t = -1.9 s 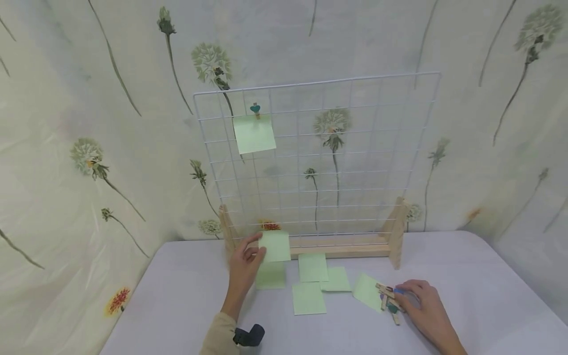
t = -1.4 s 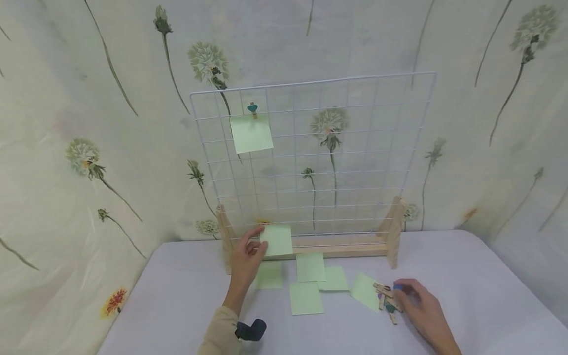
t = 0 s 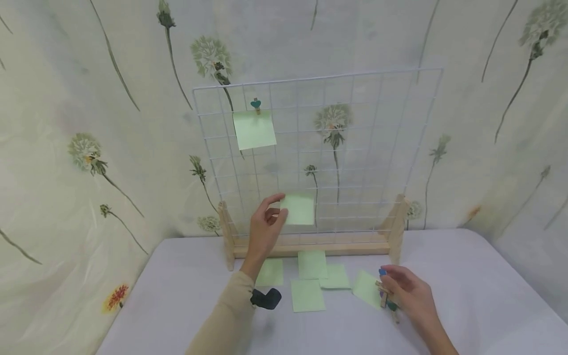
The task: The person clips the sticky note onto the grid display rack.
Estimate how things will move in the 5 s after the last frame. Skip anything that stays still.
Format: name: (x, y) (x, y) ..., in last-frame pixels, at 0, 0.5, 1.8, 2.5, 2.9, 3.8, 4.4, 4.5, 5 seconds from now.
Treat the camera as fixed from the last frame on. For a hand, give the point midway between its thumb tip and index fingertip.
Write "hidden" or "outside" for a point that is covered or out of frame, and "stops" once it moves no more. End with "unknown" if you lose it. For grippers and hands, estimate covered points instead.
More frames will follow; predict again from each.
light green sticky note: (298, 209) (304, 201) (306, 188) (310, 178) (310, 171) (310, 157) (314, 149) (316, 147) (318, 143)
wooden clip with blue heart: (382, 272) (369, 260) (368, 224) (363, 209) (361, 200) (360, 176) (356, 161) (354, 158) (350, 148)
left hand: (296, 202) (301, 194) (304, 183) (307, 175) (308, 172) (311, 158) (315, 151) (317, 149) (319, 147)
right hand: (390, 268) (376, 257) (376, 221) (372, 207) (371, 198) (369, 174) (367, 159) (366, 156) (361, 146)

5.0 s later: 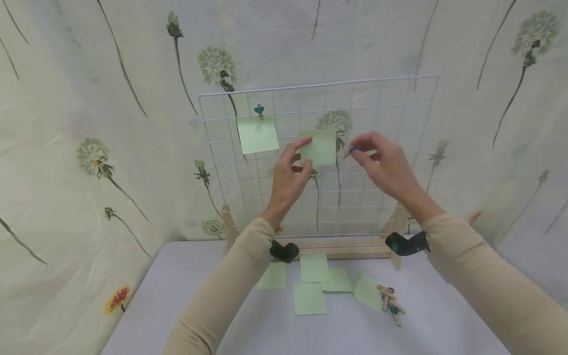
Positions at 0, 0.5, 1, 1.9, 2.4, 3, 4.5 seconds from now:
light green sticky note: (319, 147) (315, 141) (314, 137) (312, 132) stops
wooden clip with blue heart: (350, 152) (342, 142) (336, 130) (329, 118) (324, 109) (322, 106) (318, 106)
left hand: (320, 151) (317, 145) (315, 142) (314, 136) stops
right hand: (361, 150) (353, 140) (346, 130) (340, 118) (335, 109) (334, 105) (330, 104)

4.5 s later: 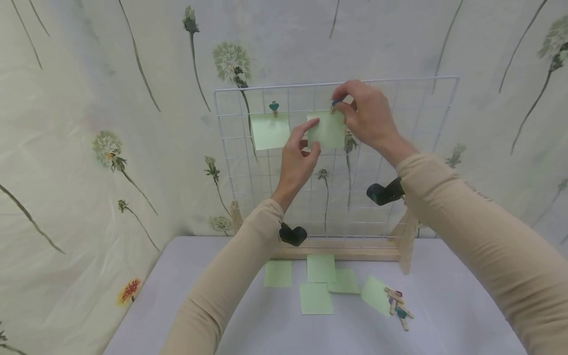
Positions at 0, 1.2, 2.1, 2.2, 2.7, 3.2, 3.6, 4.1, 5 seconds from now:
left hand: (328, 133) (329, 133) (329, 133) (329, 133) (329, 134) (330, 134) (329, 137) (329, 141) (328, 154)
right hand: (346, 103) (344, 104) (342, 107) (342, 107) (341, 106) (343, 103) (345, 101) (353, 105) (359, 153)

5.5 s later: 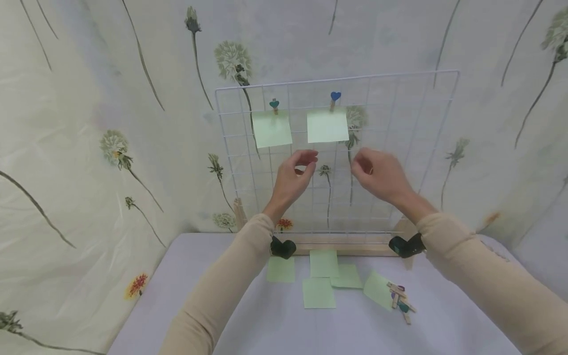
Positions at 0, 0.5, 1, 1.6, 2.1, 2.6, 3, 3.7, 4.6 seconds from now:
left hand: (326, 160) (323, 169) (321, 184) (315, 197) (310, 205) (304, 214) (296, 225) (288, 242) (280, 253)
right hand: (363, 166) (369, 180) (371, 194) (375, 207) (378, 213) (382, 225) (389, 236) (394, 249) (414, 269)

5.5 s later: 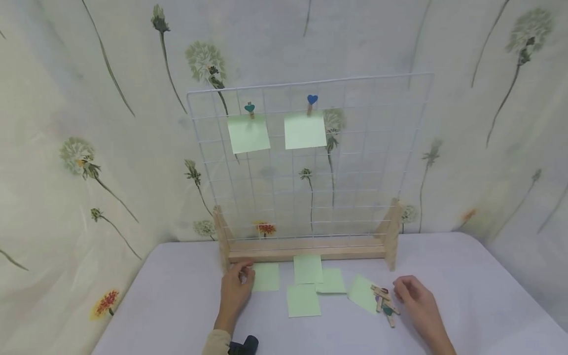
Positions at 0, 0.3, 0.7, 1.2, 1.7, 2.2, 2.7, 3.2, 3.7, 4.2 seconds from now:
light green sticky note: (265, 277) (265, 277) (265, 277) (265, 277) (267, 279) (267, 277) (270, 275) (282, 263) (299, 243) (305, 233)
wooden clip with red heart: (381, 290) (381, 290) (381, 290) (381, 290) (383, 287) (392, 280) (396, 281) (398, 282) (397, 282) (401, 277)
left hand: (265, 265) (266, 266) (267, 267) (268, 269) (267, 269) (267, 268) (269, 266) (280, 257) (294, 238) (301, 227)
right hand: (401, 276) (398, 276) (388, 279) (386, 283) (389, 281) (395, 275) (396, 274) (398, 277) (398, 277) (406, 272)

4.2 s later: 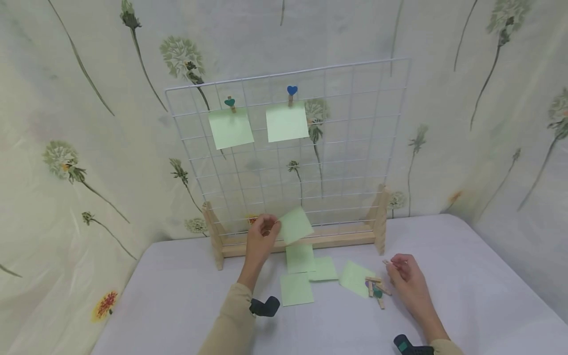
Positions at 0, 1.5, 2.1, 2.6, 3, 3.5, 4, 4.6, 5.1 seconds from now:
light green sticky note: (296, 226) (310, 213) (317, 201) (320, 194) (320, 190) (325, 185) (324, 173) (328, 163) (332, 156)
wooden clip with red heart: (390, 262) (387, 258) (385, 243) (380, 229) (379, 212) (377, 194) (377, 178) (378, 162) (375, 156)
left hand: (291, 220) (308, 204) (314, 197) (317, 192) (318, 187) (321, 182) (322, 171) (325, 161) (328, 154)
right hand: (395, 258) (396, 252) (393, 240) (386, 228) (385, 214) (383, 195) (384, 180) (386, 164) (383, 158)

